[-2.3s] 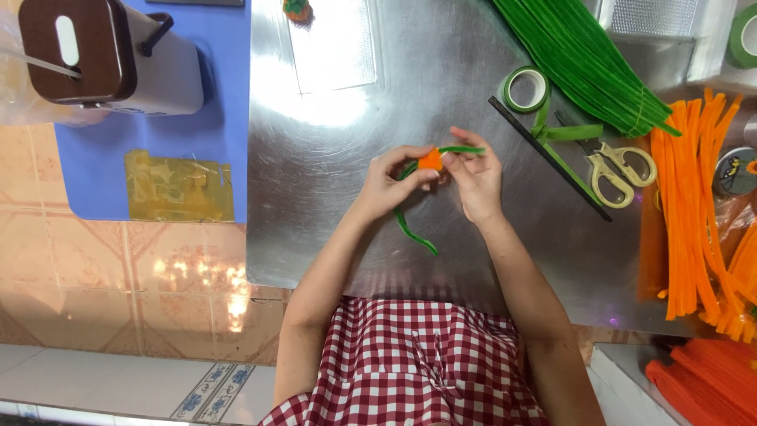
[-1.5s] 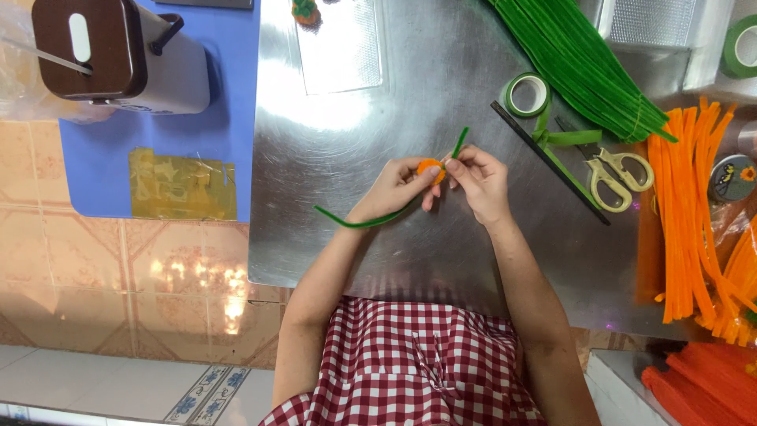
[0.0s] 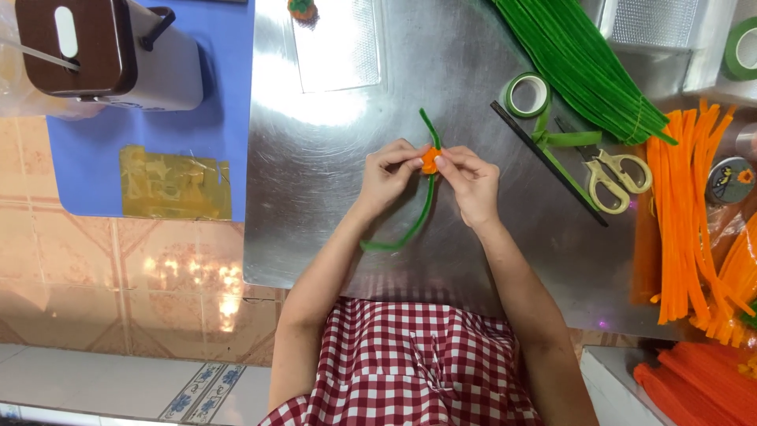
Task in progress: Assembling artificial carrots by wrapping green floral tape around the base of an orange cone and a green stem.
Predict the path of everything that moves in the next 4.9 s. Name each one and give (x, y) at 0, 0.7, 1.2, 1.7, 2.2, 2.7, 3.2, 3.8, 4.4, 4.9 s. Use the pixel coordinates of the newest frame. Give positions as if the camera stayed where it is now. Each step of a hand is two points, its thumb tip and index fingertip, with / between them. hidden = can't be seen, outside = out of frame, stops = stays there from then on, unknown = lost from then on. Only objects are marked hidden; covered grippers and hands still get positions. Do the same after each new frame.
small orange pipe-cleaner carrot body: (431, 161) (445, 154) (449, 167) (421, 154) (428, 149) (437, 199) (435, 173) (428, 161) (429, 164) (411, 136)
green pipe-cleaner stem: (422, 217) (410, 202) (403, 201) (372, 127) (378, 142) (392, 224) (395, 220) (394, 216) (390, 185) (385, 201)
left hand: (425, 157)/(429, 152) (424, 151)/(432, 140) (439, 174)/(445, 161) (433, 159)/(432, 145) (434, 155)/(434, 145) (432, 177)/(442, 191) (439, 165)/(447, 154) (430, 158)/(434, 151) (419, 149)/(435, 151) (412, 136)/(422, 123)
right hand: (435, 156)/(437, 148) (453, 149)/(450, 141) (460, 152)/(457, 158) (437, 160)/(437, 153) (434, 165)/(436, 159) (443, 189)/(445, 178) (431, 160)/(436, 146) (441, 156)/(439, 157) (442, 160)/(444, 161) (414, 180)/(405, 171)

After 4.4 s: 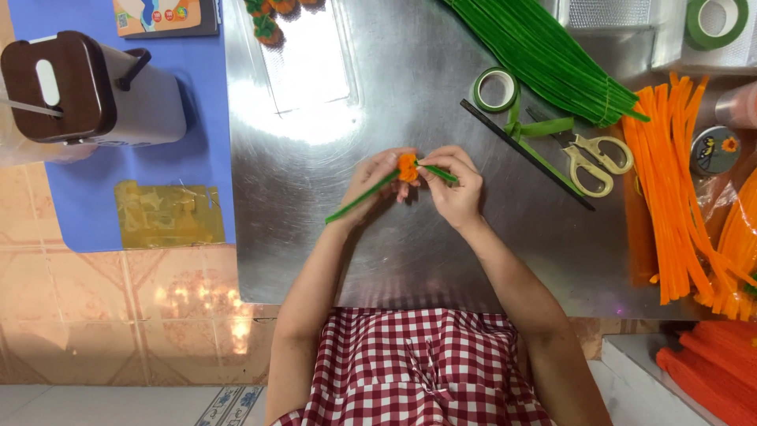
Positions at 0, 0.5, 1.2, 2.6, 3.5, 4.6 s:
small orange pipe-cleaner carrot body: (407, 167) (387, 142) (414, 162) (412, 166) (412, 171) hidden
green pipe-cleaner stem: (371, 192) (369, 207) (475, 175) (454, 210) (470, 194) (473, 167)
left hand: (395, 153)/(414, 153) (387, 142)/(397, 128) (418, 165)/(432, 152) (418, 167)/(420, 159) (414, 173)/(418, 165) (424, 176)/(427, 171)
right hand: (419, 162)/(421, 162) (393, 184)/(382, 176) (438, 156)/(439, 166) (416, 181)/(413, 176) (418, 179)/(416, 185) (416, 188)/(415, 188)

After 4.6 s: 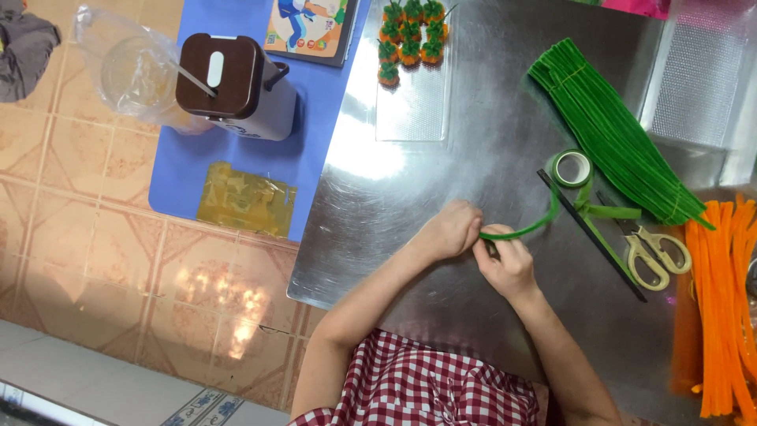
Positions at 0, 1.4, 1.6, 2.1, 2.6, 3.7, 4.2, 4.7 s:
small orange pipe-cleaner carrot body: hidden (493, 214) (492, 213) (498, 219) (483, 220) (496, 220) (492, 216) (490, 230)
green pipe-cleaner stem: (532, 226) (547, 227) (544, 212) (555, 241) (543, 218) (529, 246) (535, 195) (508, 165)
left hand: (483, 223)/(485, 220) (490, 214)/(497, 200) (490, 216)/(494, 201) (493, 221)/(504, 209) (497, 229)/(500, 211) (497, 222)/(505, 207) (496, 228)/(490, 231) (490, 233)/(502, 217)
right hand: (475, 231)/(475, 230) (499, 216)/(502, 201) (497, 216)/(498, 213) (496, 217)/(500, 219) (500, 215)/(505, 213) (502, 215)/(507, 214) (502, 214)/(520, 219) (504, 232)/(496, 224)

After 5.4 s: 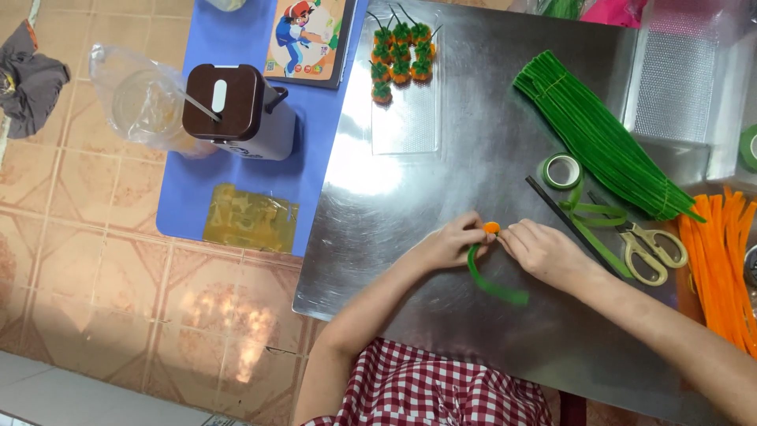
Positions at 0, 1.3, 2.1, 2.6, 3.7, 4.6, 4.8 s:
small orange pipe-cleaner carrot body: (491, 228) (484, 231) (485, 243) (478, 223) (483, 237) (483, 233) (482, 243)
green pipe-cleaner stem: (479, 279) (453, 277) (431, 264) (428, 259) (454, 287) (461, 276) (448, 274)
left hand: (491, 243)/(490, 242) (489, 243)/(480, 247) (487, 251)/(496, 233) (479, 225)/(481, 217) (482, 242)/(490, 231) (483, 241)/(491, 225) (483, 246)/(491, 232)
right hand: (501, 240)/(503, 234) (494, 232)/(503, 245) (487, 236)/(492, 231) (485, 237)/(483, 228) (492, 249)/(493, 246) (492, 236)/(511, 241) (498, 239)/(499, 230)

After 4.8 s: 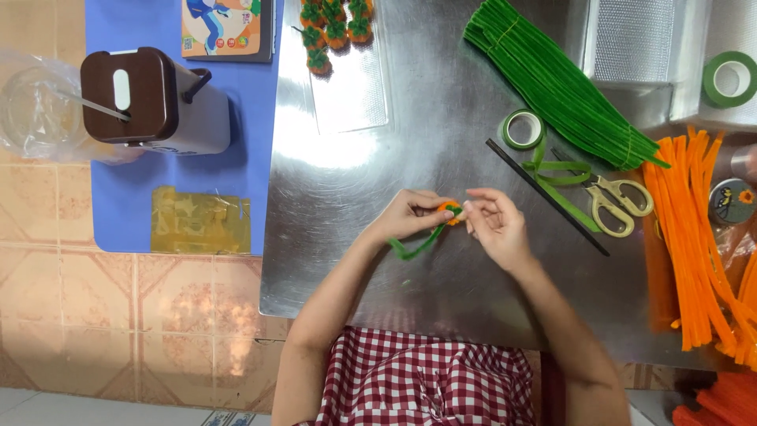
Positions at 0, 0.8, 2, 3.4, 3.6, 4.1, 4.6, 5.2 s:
green pipe-cleaner stem: (419, 248) (435, 262) (450, 253) (500, 290) (496, 292) (502, 279) (507, 280) (444, 259)
left hand: (452, 215)/(458, 199) (460, 221)/(455, 219) (460, 208)/(463, 199) (450, 197)/(457, 195) (452, 195)/(457, 192) (458, 209)/(459, 209) (452, 202)/(458, 186) (458, 213)/(465, 198)
right hand: (466, 206)/(466, 196) (474, 219)/(472, 209) (465, 202)/(468, 202) (457, 216)/(453, 203) (459, 212)/(452, 199) (458, 216)/(456, 211) (463, 216)/(461, 209) (473, 213)/(472, 209)

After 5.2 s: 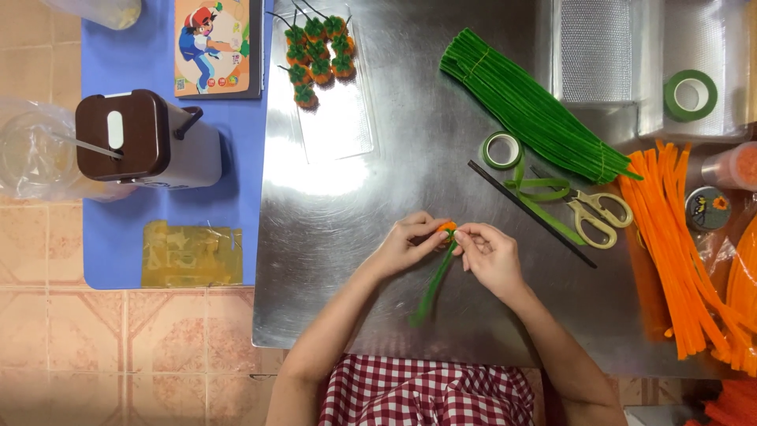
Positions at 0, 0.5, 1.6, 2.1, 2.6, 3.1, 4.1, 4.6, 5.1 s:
small orange pipe-cleaner carrot body: (447, 228) (450, 228) (447, 240) (449, 246) (449, 244) (441, 229) (446, 232) (447, 233) (453, 251)
green pipe-cleaner stem: (435, 282) (421, 273) (394, 274) (396, 272) (442, 284) (440, 234) (428, 274) (403, 281) (397, 281)
left hand: (446, 236)/(451, 221) (447, 239)/(453, 221) (451, 248)/(458, 231) (448, 254)/(458, 232) (450, 242)/(450, 236) (441, 227)/(446, 214) (447, 238)/(451, 221) (449, 247)/(453, 218) (451, 262)/(464, 238)
right hand: (460, 235)/(459, 232) (455, 229)/(456, 224) (462, 245)/(463, 249) (462, 259)/(458, 250) (459, 241)/(458, 234) (456, 237)/(446, 225) (456, 237)/(458, 230) (458, 237)/(459, 230) (472, 257)/(466, 254)

